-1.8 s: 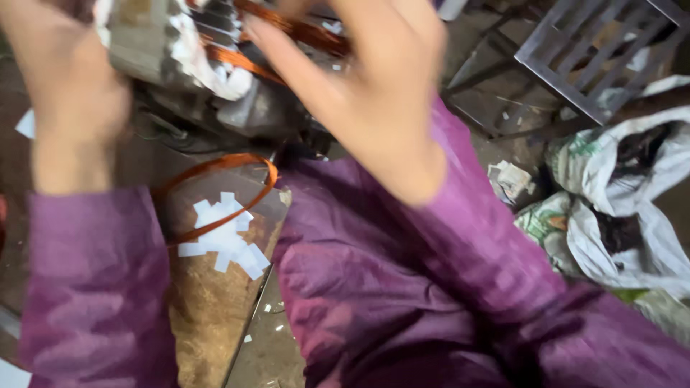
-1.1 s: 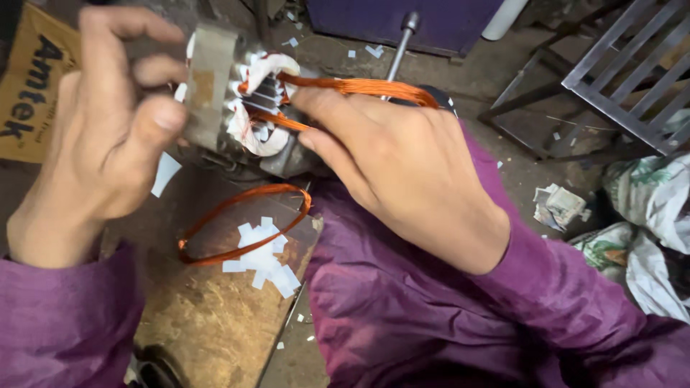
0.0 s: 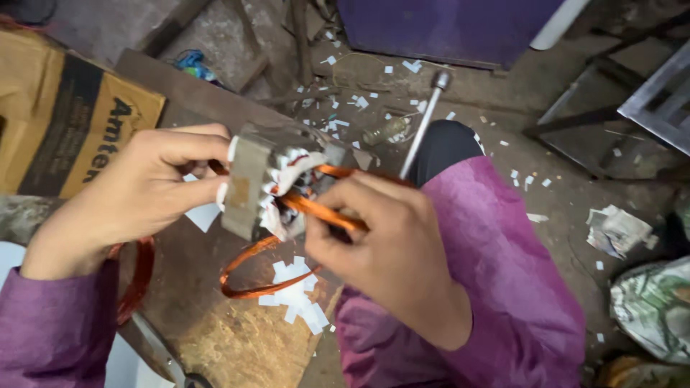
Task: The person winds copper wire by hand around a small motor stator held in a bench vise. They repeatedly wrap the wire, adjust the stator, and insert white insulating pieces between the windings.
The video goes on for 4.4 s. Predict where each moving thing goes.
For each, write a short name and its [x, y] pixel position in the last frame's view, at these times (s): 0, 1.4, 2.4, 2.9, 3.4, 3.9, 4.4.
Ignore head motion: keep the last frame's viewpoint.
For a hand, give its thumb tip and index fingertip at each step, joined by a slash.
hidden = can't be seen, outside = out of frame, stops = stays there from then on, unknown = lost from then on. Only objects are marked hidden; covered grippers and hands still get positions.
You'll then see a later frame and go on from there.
small white insulating piece: hidden hidden hidden [319, 319] [364, 332] [320, 245] [291, 211]
left hand: [234, 187]/[248, 172] [236, 195]/[270, 179] [206, 290]/[201, 281] [317, 343]/[307, 325] [363, 359]/[342, 336] [281, 304]/[228, 258] [251, 243]/[187, 150]
right hand: [316, 220]/[325, 211] [303, 212]/[316, 209] [312, 332]/[305, 321] [329, 322]/[326, 311] [375, 328]/[367, 312] [337, 269]/[343, 256] [305, 222]/[310, 207]

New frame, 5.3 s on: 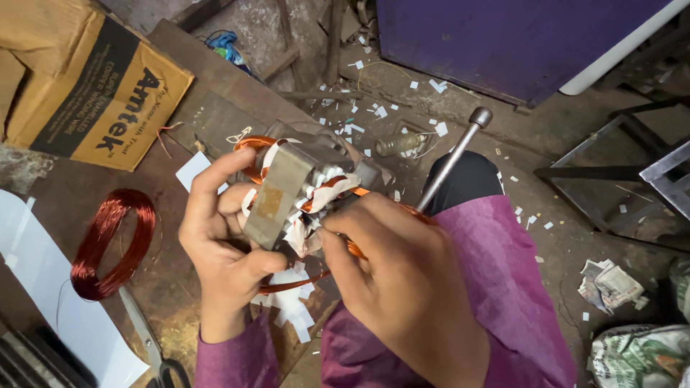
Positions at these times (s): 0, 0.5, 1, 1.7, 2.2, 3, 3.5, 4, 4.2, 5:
orange copper wire coil: [359, 210] [359, 210] [394, 217] [375, 224] [374, 210] [403, 236] [387, 209] [401, 200] [403, 202] [403, 196]
left hand: [284, 259]/[241, 157] [283, 260]/[258, 173] [275, 229]/[265, 187] [281, 186]/[283, 136] [267, 163]/[266, 151] [258, 200]/[260, 180] [336, 263]/[276, 185] [329, 209]/[283, 196] [323, 210]/[274, 192] [330, 211]/[276, 188]
right hand: [329, 242]/[336, 231] [342, 254]/[325, 225] [359, 283]/[339, 230] [387, 312]/[371, 252] [402, 284]/[404, 254] [426, 314]/[438, 297] [450, 278]/[437, 266] [468, 283]/[433, 262] [473, 298]/[440, 267] [419, 305]/[420, 281]

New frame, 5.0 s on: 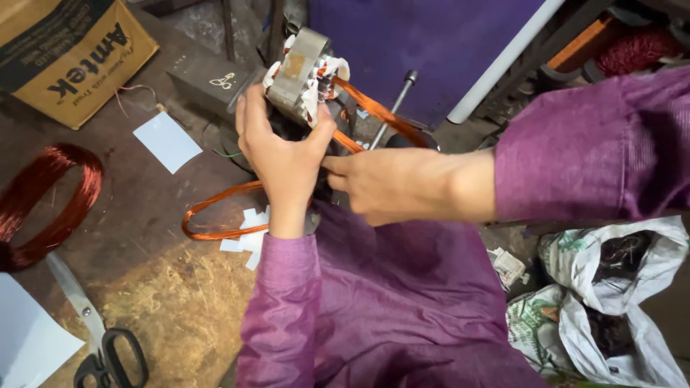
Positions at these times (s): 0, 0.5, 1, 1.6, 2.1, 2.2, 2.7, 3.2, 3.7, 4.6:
orange copper wire coil: [372, 119] [368, 126] [375, 119] [396, 132] [378, 133] [370, 133] [352, 114] [338, 111] [337, 118] [348, 112]
left hand: [324, 108]/[281, 83] [324, 112]/[281, 86] [342, 124]/[284, 79] [370, 162]/[376, 125] [358, 132]/[406, 126] [361, 166]/[363, 125] [277, 79]/[287, 84] [301, 94]/[297, 101] [299, 89]/[291, 91] [308, 73]/[289, 64]
right hand: [393, 192]/[392, 177] [380, 201]/[380, 196] [397, 113]/[397, 119] [405, 159]/[409, 142] [385, 148]/[398, 128] [381, 140]/[396, 118] [361, 105]/[383, 95] [340, 81]/[369, 83] [351, 88]/[356, 80] [374, 93]/[374, 83]

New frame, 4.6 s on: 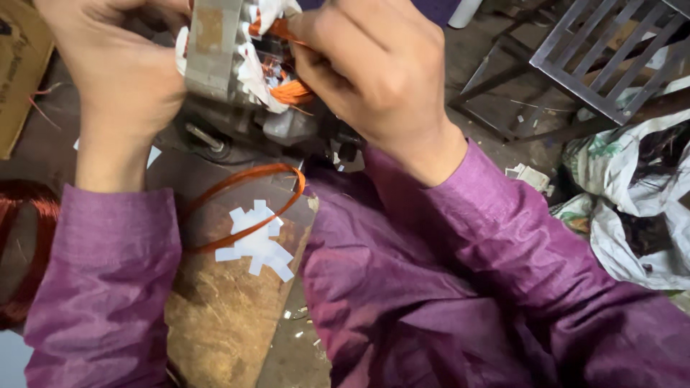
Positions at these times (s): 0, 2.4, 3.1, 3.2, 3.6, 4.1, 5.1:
orange copper wire coil: [289, 78] [298, 75] [293, 104] [293, 111] [302, 107] [302, 107] [296, 78]
left hand: [222, 34]/[190, 28] [224, 30]/[204, 19] [250, 67]/[216, 52] [250, 64]/[219, 46] [239, 70]/[225, 52] [227, 41]/[214, 18] [123, 96]/[92, 75]

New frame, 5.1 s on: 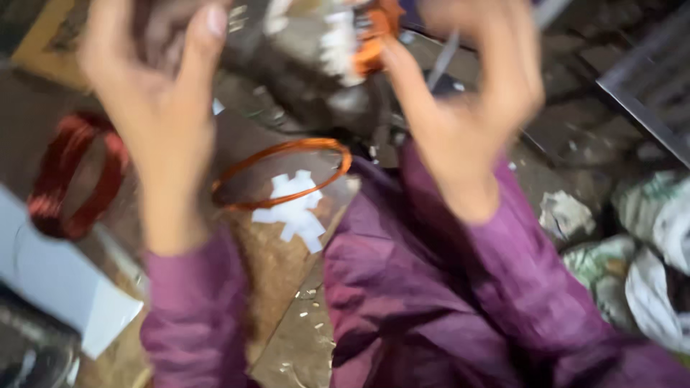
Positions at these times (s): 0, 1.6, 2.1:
small white insulating piece: hidden [384, 29] [369, 20]
left hand: [218, 27]/[193, 1] [251, 54]/[225, 13] [308, 16]/[304, 14]
right hand: [381, 62]/[409, 58] [409, 51]/[418, 37] [393, 32]/[391, 23]

